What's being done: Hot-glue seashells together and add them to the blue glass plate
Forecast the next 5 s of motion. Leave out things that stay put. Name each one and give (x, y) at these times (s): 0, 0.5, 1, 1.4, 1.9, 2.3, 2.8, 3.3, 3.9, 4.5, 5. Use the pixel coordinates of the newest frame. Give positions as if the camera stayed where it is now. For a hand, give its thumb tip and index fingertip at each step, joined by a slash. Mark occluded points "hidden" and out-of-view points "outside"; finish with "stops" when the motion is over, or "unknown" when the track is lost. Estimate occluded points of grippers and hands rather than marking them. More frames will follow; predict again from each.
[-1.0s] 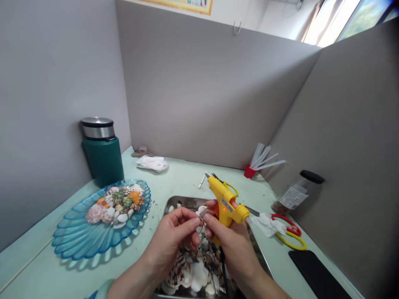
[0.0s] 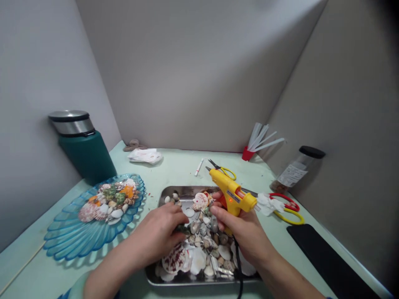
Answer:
yellow hot glue gun: (232, 193) (229, 195) (220, 209) (218, 207) (214, 207) (213, 209) (226, 201) (226, 203) (225, 204) (227, 207) (226, 208)
left hand: (184, 234)/(191, 228) (197, 221)/(196, 214) (200, 224)/(200, 214) (200, 224)/(199, 215) (200, 226)/(198, 215) (199, 224)/(198, 215) (194, 214)/(195, 203) (194, 217)/(196, 210) (201, 226)/(199, 204) (200, 223)/(201, 209) (202, 224)/(199, 211)
right hand: (212, 204)/(214, 194) (211, 207)/(211, 198) (207, 219)/(207, 215) (205, 218)/(208, 215) (205, 219)/(205, 213) (206, 220)/(204, 215) (212, 213)/(211, 205) (207, 218)/(210, 205) (209, 217)/(212, 207) (207, 219)/(210, 204) (207, 221)/(210, 212)

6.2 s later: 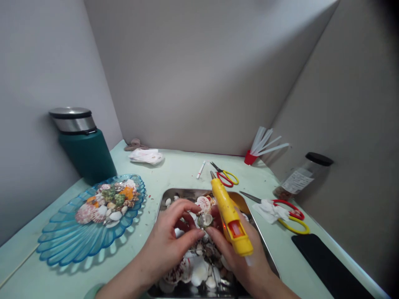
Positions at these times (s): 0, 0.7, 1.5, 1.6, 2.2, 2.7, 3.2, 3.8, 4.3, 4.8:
yellow hot glue gun: (230, 217) (229, 217) (233, 208) (234, 208) (230, 206) (237, 211) (233, 217) (233, 217) (232, 217) (233, 221)
small metal hair clip: hidden hidden hidden hidden (195, 221) (205, 221) (205, 223) (205, 222) hidden hidden
left hand: (201, 230)/(201, 214) (201, 230)/(204, 216) (201, 231)/(207, 213) (201, 231)/(206, 213) (202, 227)/(203, 216) (203, 231)/(200, 220) stops

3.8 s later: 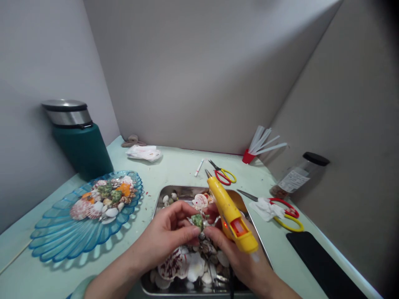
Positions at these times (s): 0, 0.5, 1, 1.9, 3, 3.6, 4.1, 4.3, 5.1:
yellow hot glue gun: (230, 214) (229, 214) (230, 218) (232, 213) (229, 217) (228, 218) (227, 222) (227, 223) (228, 228)
left hand: (203, 229)/(197, 218) (203, 229)/(197, 218) (204, 231)/(197, 219) (189, 206)/(201, 205) (199, 220)/(207, 211) (200, 222)/(207, 210) (199, 224)/(205, 207) stops
right hand: (208, 227)/(209, 210) (208, 226)/(209, 210) (206, 229)/(208, 212) (212, 223)/(210, 210) (208, 224)/(209, 217) (208, 226)/(209, 220) (207, 226)/(206, 215) stops

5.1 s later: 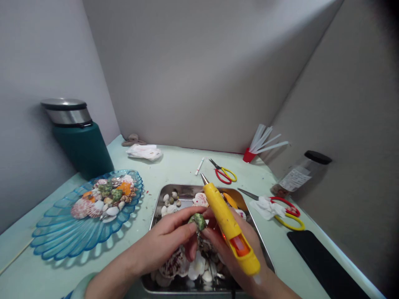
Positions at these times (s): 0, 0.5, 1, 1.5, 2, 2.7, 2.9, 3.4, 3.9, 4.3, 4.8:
yellow hot glue gun: (229, 227) (226, 233) (228, 222) (228, 217) (229, 216) (227, 217) (228, 215) (226, 208) (227, 207) (230, 210) (232, 218)
green spiral seashell: (198, 222) (196, 223) (200, 220) (201, 215) (202, 215) (204, 215) (204, 215) (203, 220) (198, 217) (193, 214) (201, 228)
left hand: (199, 224)/(206, 208) (198, 225)/(208, 209) (199, 222)/(207, 209) (199, 222)/(197, 210) (200, 223)/(200, 210) (199, 224)/(199, 207) (198, 223)/(200, 215) (196, 220)/(197, 226) (195, 213)/(191, 216) (194, 214)/(191, 215) (204, 223)/(194, 220)
right hand: (205, 229)/(205, 213) (206, 232)/(204, 217) (206, 227)/(207, 212) (209, 222)/(211, 211) (209, 222)/(211, 211) (209, 222)/(211, 209) (211, 221)/(211, 212) (211, 218)/(209, 209) (212, 217)/(212, 210) (213, 220)/(212, 210) (210, 224)/(210, 215)

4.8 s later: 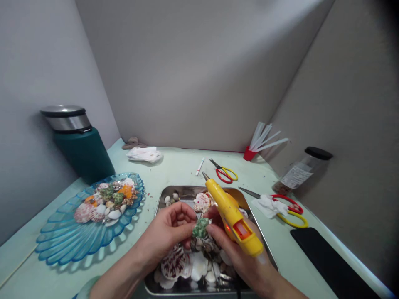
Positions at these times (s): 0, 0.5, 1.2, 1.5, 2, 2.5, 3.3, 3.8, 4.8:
yellow hot glue gun: (233, 218) (234, 228) (234, 225) (236, 229) (234, 227) (232, 219) (231, 220) stops
green spiral seashell: (201, 228) (203, 226) (203, 221) stops
left hand: (204, 224)/(195, 221) (201, 223)/(198, 218) (199, 222)/(195, 219) (200, 226)/(202, 206) (201, 226)/(203, 206) (201, 229)/(199, 211) (200, 226)/(199, 207) (202, 232)/(201, 211) (203, 228)/(204, 210)
right hand: (211, 225)/(211, 215) (210, 226)/(211, 213) (210, 227)/(214, 209) (210, 225)/(211, 208) (212, 226)/(212, 205) (212, 224)/(212, 210) stops

